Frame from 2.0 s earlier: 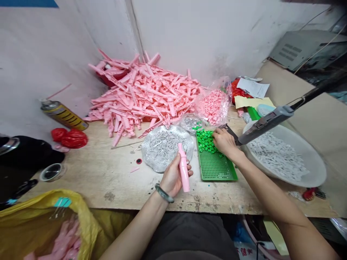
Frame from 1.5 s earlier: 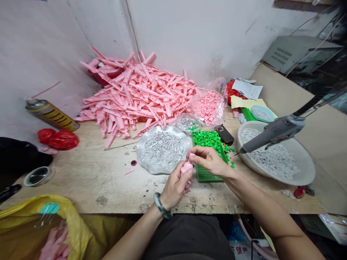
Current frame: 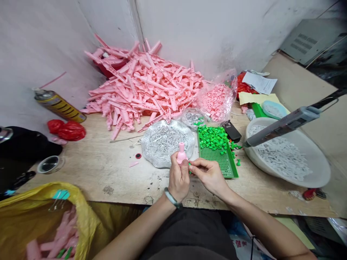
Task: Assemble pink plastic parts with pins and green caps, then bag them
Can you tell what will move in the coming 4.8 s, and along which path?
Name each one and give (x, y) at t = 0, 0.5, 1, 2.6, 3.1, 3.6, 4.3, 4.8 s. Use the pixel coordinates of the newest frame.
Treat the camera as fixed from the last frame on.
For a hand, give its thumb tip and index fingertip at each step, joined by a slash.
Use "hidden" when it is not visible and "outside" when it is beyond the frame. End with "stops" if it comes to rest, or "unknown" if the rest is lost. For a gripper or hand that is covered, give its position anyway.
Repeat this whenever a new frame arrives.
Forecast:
pink plastic tube body: (182, 156) (194, 172) (204, 181) (196, 174) hidden hidden hidden hidden
grey electric screwdriver: (282, 126) (293, 131) (262, 155) (281, 193) (281, 120) stops
small green cap: (189, 164) (200, 166) hidden hidden hidden hidden hidden hidden
small green cap: hidden (203, 171) (211, 183) hidden hidden hidden hidden hidden
left hand: (186, 158)/(183, 154) (198, 161)/(195, 160) (211, 165)/(210, 168) (196, 161)/(196, 170) (106, 164)/(102, 156) (178, 100)/(172, 97) (182, 156)/(185, 161) (181, 157)/(189, 164)
right hand: (189, 166)/(188, 165) (278, 144)/(285, 132) (232, 153)/(235, 156) (226, 184)/(229, 181) (223, 144)/(250, 137) (191, 117)/(191, 117) (185, 163)/(186, 164) (189, 166)/(187, 167)

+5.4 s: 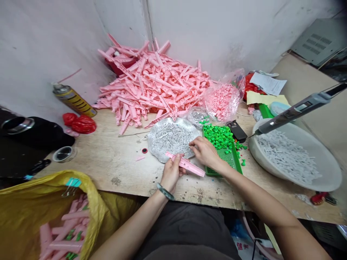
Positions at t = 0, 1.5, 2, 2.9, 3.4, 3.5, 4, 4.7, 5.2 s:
pink plastic half shell: (186, 164) (190, 164) (186, 159) (188, 166) (186, 168) (186, 168) (183, 169) (186, 161) (185, 156)
left hand: (182, 154)/(185, 157) (186, 154)/(189, 156) (185, 152)/(189, 155) (186, 163)/(185, 153) (188, 161)/(186, 153) (189, 161)/(188, 153) (186, 159)/(184, 153) (181, 150)/(179, 148) (182, 150)/(183, 148)
right hand: (190, 150)/(188, 149) (195, 140)/(195, 142) (193, 160)/(188, 157) (195, 137)/(193, 134) (198, 137)/(195, 138) (194, 142)/(190, 143) (176, 135)/(170, 135) (187, 151)/(186, 152) (193, 157)/(189, 146)

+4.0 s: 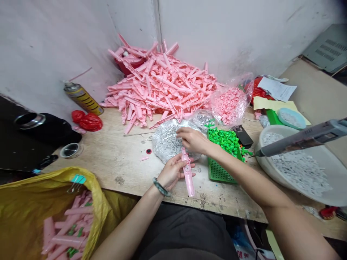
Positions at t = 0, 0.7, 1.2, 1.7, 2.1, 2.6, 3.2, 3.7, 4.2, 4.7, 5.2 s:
pink plastic half shell: (188, 172) (192, 164) (190, 159) (190, 157) (189, 157) (191, 147) (185, 148) (186, 150) (197, 161) (196, 166) (195, 164)
pink plastic cover shell: hidden (186, 152) (190, 153) (190, 154) (189, 155) (191, 145) (185, 145) (186, 148) (197, 159) (196, 165) (196, 163)
left hand: (191, 162)/(190, 156) (187, 153)/(184, 150) (188, 153)/(189, 151) (191, 154)/(191, 150) (191, 151)/(189, 151) (183, 141)/(182, 141) (184, 143)/(179, 144) (185, 147)/(178, 147) (197, 154)/(191, 148) (193, 150)/(200, 155) (191, 149)/(197, 152)
right hand: (182, 138)/(176, 137) (193, 154)/(192, 155) (198, 160)/(195, 149) (197, 164)/(193, 153) (196, 165)/(191, 154) (222, 120)/(219, 121) (214, 126)/(211, 121) (212, 153)/(209, 144) (224, 154)/(220, 151) (225, 154)/(221, 149) (205, 165)/(203, 157)

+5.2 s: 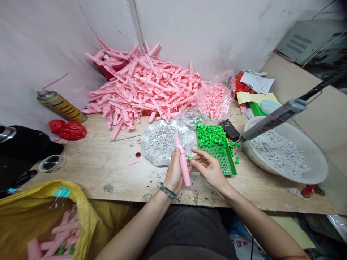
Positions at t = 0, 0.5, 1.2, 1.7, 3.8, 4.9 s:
grey electric screwdriver: (274, 120) (274, 120) (273, 117) (257, 153) (262, 127) (262, 127)
pink plastic half shell: (183, 162) (182, 154) (196, 173) (199, 173) hidden hidden
pink plastic cover shell: (184, 162) (182, 153) (197, 172) (199, 172) hidden hidden
small green cap: (190, 158) (189, 164) (204, 171) hidden hidden hidden
small green cap: hidden (191, 170) (206, 177) hidden hidden hidden
left hand: (178, 148)/(185, 150) (183, 154)/(186, 157) (202, 161)/(201, 163) (205, 160)/(206, 163) (104, 162)/(105, 152) (179, 153)/(180, 155)
right hand: (193, 162)/(191, 155) (190, 166)/(187, 160) (257, 125)/(253, 122) (229, 152)/(232, 156) (227, 139)/(256, 128) (185, 157)/(184, 159)

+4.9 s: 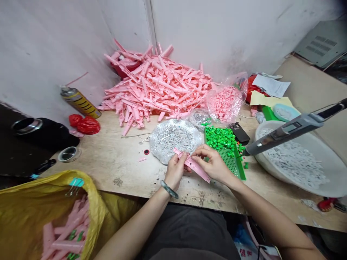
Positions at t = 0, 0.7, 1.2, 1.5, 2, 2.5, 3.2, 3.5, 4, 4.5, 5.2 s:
pink plastic half shell: (192, 165) (189, 162) (188, 161) (183, 161) (184, 160) (184, 158) (183, 159) (185, 164) (182, 157) (183, 158) (186, 173)
left hand: (188, 152)/(188, 155) (191, 155)/(191, 157) (191, 156)/(192, 157) (183, 156)/(185, 156) (179, 151)/(180, 152) (185, 151)/(185, 152) (183, 157)/(183, 154) (179, 155)/(181, 157) (184, 152)/(184, 153) (184, 153)/(186, 154) (182, 158)/(184, 155)
right hand: (194, 157)/(192, 159) (196, 162)/(192, 163) (195, 162)/(193, 164) (188, 163)/(187, 165) (188, 141)/(188, 143) (190, 158)/(188, 159) (189, 162)/(189, 161) (193, 142)/(193, 141) (190, 157)/(187, 154) (191, 164)/(187, 160) (192, 143)/(192, 140)

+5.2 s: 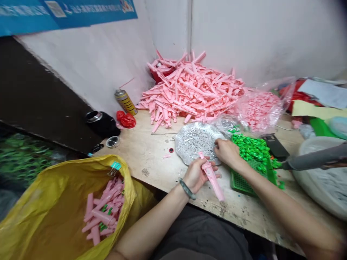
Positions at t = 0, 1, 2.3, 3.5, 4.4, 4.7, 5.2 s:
pink plastic half shell: (211, 176) (211, 169) (211, 170) (205, 169) (207, 164) (200, 157) (212, 159)
pink plastic cover shell: hidden hidden hidden hidden (184, 108) (192, 110) (213, 154)
left hand: (208, 161)/(210, 158) (213, 164)/(211, 156) (214, 165)/(212, 157) (208, 158)/(206, 153) (202, 155)/(199, 154) (195, 151)/(191, 149) (212, 155)/(208, 149)
right hand: (218, 148)/(217, 144) (222, 145)/(220, 144) (216, 141)/(216, 141) (204, 148)/(202, 144) (188, 112)/(190, 110) (196, 120)/(192, 114) (217, 162)/(215, 151)

